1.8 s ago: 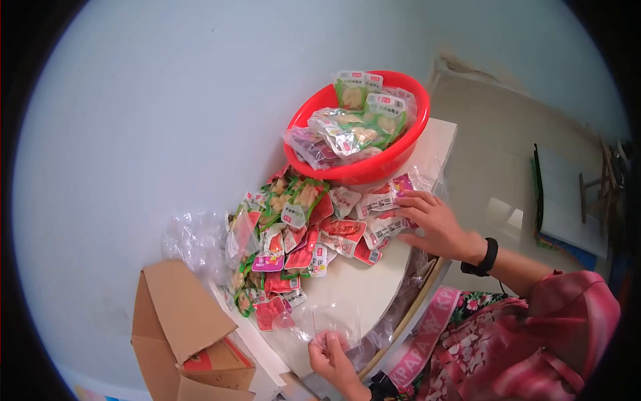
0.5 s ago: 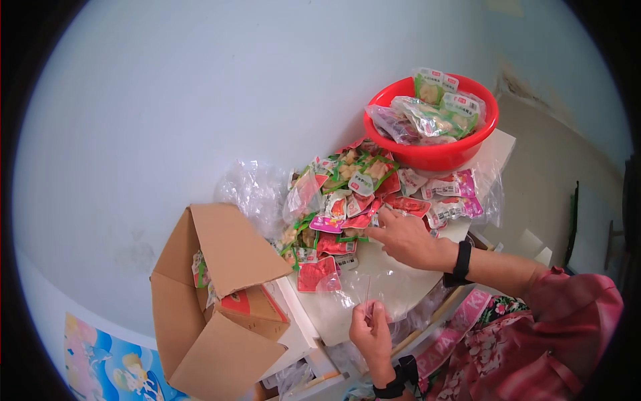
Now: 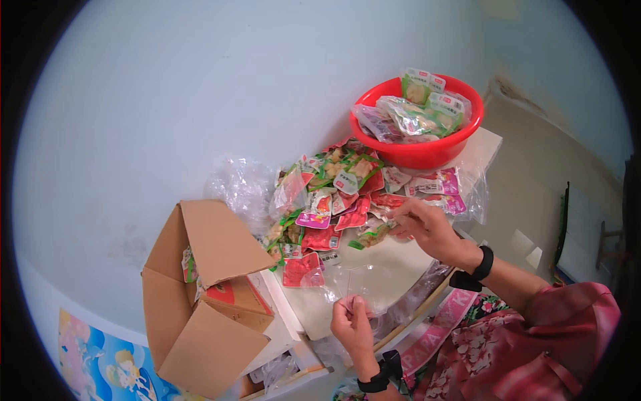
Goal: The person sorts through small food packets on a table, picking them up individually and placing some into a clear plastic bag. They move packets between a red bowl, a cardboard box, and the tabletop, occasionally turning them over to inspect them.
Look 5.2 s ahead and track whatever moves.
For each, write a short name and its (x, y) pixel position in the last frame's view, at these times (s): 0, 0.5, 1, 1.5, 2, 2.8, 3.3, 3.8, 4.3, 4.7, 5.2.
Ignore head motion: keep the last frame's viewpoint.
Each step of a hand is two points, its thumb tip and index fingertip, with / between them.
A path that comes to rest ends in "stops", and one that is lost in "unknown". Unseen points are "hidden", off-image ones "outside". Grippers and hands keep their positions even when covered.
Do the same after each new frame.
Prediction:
clear zip bag: (340, 283) (357, 276) (375, 275) (362, 281) (352, 291) (349, 288) (346, 292) (356, 288) (358, 287) (358, 291) (351, 287)
green snack packet: (373, 232) (411, 254) (399, 273) (385, 280) (343, 307) (342, 303) (342, 303) (351, 300) (352, 300) (347, 301) (345, 299)
crumpled clear plastic bags: (240, 190) (240, 190) (240, 190) (240, 190) (240, 190) (240, 190) (240, 190) (240, 190) (263, 196) (245, 180) (263, 135)
small clear plastic bag: (287, 193) (287, 193) (287, 193) (287, 193) (287, 193) (287, 193) (287, 193) (287, 193) (296, 205) (305, 215) (317, 230)
left hand: (357, 297)/(357, 300) (360, 284)/(362, 287) (369, 276)/(367, 272) (372, 277)/(368, 269) (378, 286)/(369, 278) (383, 282)/(375, 274) (386, 284)/(378, 276) (387, 287)/(382, 276) (390, 287)/(384, 275) (387, 287)/(380, 278) (388, 287)/(380, 278)
right hand: (401, 224)/(396, 221) (433, 260)/(430, 254) (431, 278)/(420, 272) (408, 295)/(381, 277) (393, 200)/(387, 197) (336, 186)/(330, 172) (314, 187)/(298, 159) (249, 214)/(213, 186) (255, 229)/(247, 212) (257, 173)/(245, 164) (276, 128)/(261, 115)

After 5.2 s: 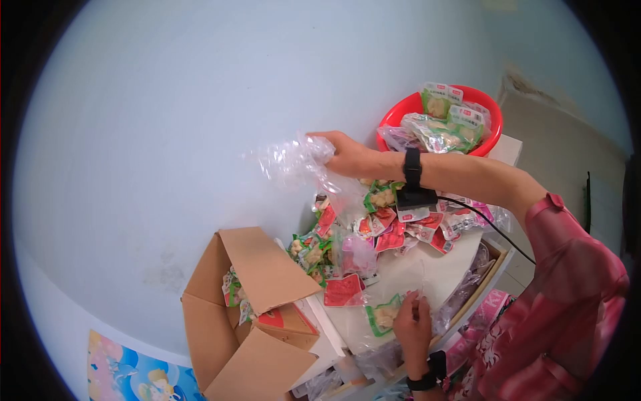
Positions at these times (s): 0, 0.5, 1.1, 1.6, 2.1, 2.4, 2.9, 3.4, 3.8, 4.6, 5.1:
crumpled clear plastic bags: (298, 165) (440, 236) (470, 299) (443, 308) (465, 289) (457, 296) hidden hidden hidden hidden hidden
right hand: (312, 161)/(296, 149) (449, 244)/(438, 225) (484, 282)/(469, 279) (454, 284)/(447, 279) (490, 276)/(486, 263) (475, 304)/(468, 296) (460, 309)/(452, 302) (410, 248)/(407, 243) (365, 260)/(360, 251) (475, 283)/(481, 272) (478, 281)/(476, 274)

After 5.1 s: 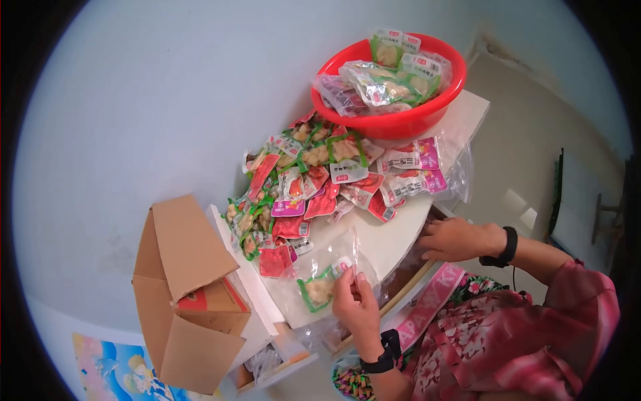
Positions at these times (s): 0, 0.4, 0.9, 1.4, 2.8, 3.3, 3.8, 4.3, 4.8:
clear zip bag: (325, 276) (325, 276) (323, 277) (324, 277) (359, 273) (354, 278) (355, 273) (351, 270) (348, 275)
green snack packet: (320, 289) (318, 290) (317, 291) (317, 291) (344, 291) (349, 292) stops
green snack packet: hidden hidden (309, 154) (303, 179) (359, 269) (354, 265) (351, 263) (342, 257) (338, 259)
left hand: (362, 275)/(353, 268) (356, 275)/(348, 267) (357, 277)/(350, 269) (355, 275)/(348, 267) (378, 269)/(363, 260) (334, 297)/(296, 293) (347, 297)/(304, 284) (341, 288)/(304, 276) (332, 288)/(304, 281)
right hand: (427, 257)/(424, 246) (383, 211)/(377, 208) (317, 177)/(311, 159) (302, 183)/(306, 174) (388, 262)/(377, 248) (378, 257)/(369, 250) (378, 253)/(372, 247) (371, 250)/(364, 233) (370, 273)/(352, 244)

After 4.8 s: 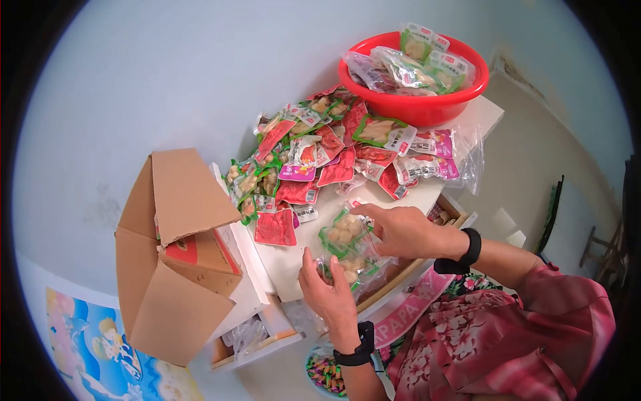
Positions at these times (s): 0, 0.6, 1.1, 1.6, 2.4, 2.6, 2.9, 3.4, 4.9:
clear zip bag: (355, 247) (358, 239) (364, 227) (353, 237) (334, 255) (330, 259) (338, 261) (335, 247) (358, 219)
green snack packet: (355, 267) (359, 261) (374, 254) (356, 272) (340, 278) (337, 283) (346, 282) (344, 281) (359, 250)
green snack packet: (347, 229) (351, 220) (355, 203) (344, 226) (320, 247) (316, 251) (320, 256) (311, 251) (333, 225)
left hand: (334, 259)/(306, 248) (336, 239)/(314, 231) (379, 208)/(343, 212) (342, 218)/(339, 221) (315, 282)/(281, 276) (312, 276)/(274, 266) (328, 259)/(296, 242) (315, 260)/(292, 249) (361, 250)/(330, 229)
right hand: (378, 247)/(362, 215) (381, 211)/(378, 185) (372, 212)/(354, 175) (366, 226)/(360, 204) (360, 228)/(338, 204) (353, 232)/(326, 215) (346, 232)/(325, 218) (348, 239)/(340, 187) (389, 208)/(386, 189)

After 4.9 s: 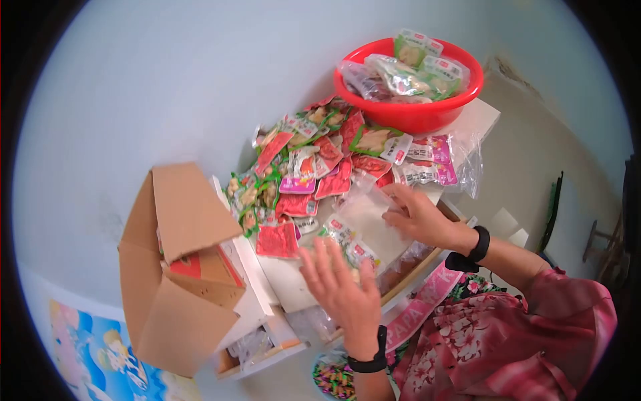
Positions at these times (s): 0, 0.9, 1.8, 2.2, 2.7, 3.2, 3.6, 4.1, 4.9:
clear zip bag: (359, 229) (362, 237) (360, 240) (359, 242) (356, 239) stops
green snack packet: (361, 259) (340, 276) (340, 275) (339, 280) stops
green snack packet with yellow spot: hidden hidden hidden (328, 133) (326, 186) (398, 256) (405, 277) (420, 249) (397, 210)
left hand: (362, 260)/(330, 240) (341, 163)/(327, 153) (350, 127)/(344, 102) (338, 139)/(336, 119) (341, 177)/(314, 151) (365, 289)/(358, 242) (412, 290)/(369, 262) (422, 265)/(374, 239) (398, 219)/(394, 221)
right hand: (388, 217)/(385, 198) (412, 201)/(412, 197) (416, 223)/(408, 206) (415, 223)/(410, 209) (423, 200)/(413, 188) (437, 242)/(430, 234) (440, 240)/(430, 226) (446, 235)/(440, 230) (415, 199)/(411, 195)

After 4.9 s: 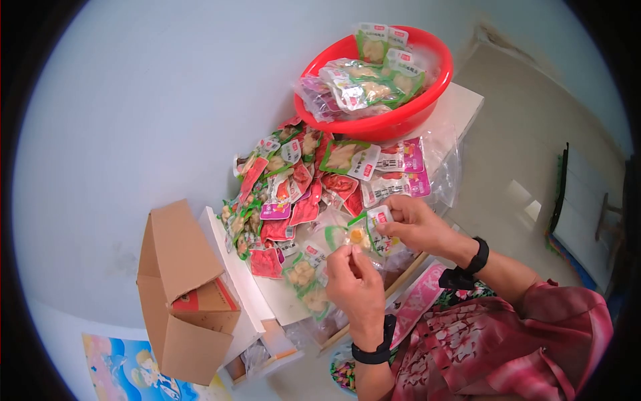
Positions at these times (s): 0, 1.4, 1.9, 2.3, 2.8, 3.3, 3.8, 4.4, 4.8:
clear zip bag: (320, 266) (321, 272) (330, 260) (339, 259) (340, 259) (334, 270) (334, 270) (320, 272) (318, 272)
green snack packet with yellow spot: (361, 235) (321, 284) (319, 276) (320, 272) (322, 271) (324, 284) (324, 284) (318, 287) (317, 286)
green snack packet: hidden hidden hidden hidden (295, 144) (318, 214) (373, 277) (382, 244) (381, 247)
left hand: (356, 248)/(352, 250) (296, 300)/(266, 292) (321, 188)/(304, 164) (320, 152)/(307, 135) (300, 144)/(295, 142) (306, 245)/(304, 230) (347, 304)/(345, 299) (364, 285)/(348, 281) (360, 285)/(348, 282)
right hand: (374, 225)/(373, 219) (350, 251)/(350, 243) (377, 238)/(371, 237) (377, 244)/(372, 236) (377, 244)/(373, 235) (390, 216)/(381, 225) (392, 259)/(384, 261) (400, 233)/(394, 235) (399, 236)/(394, 237)

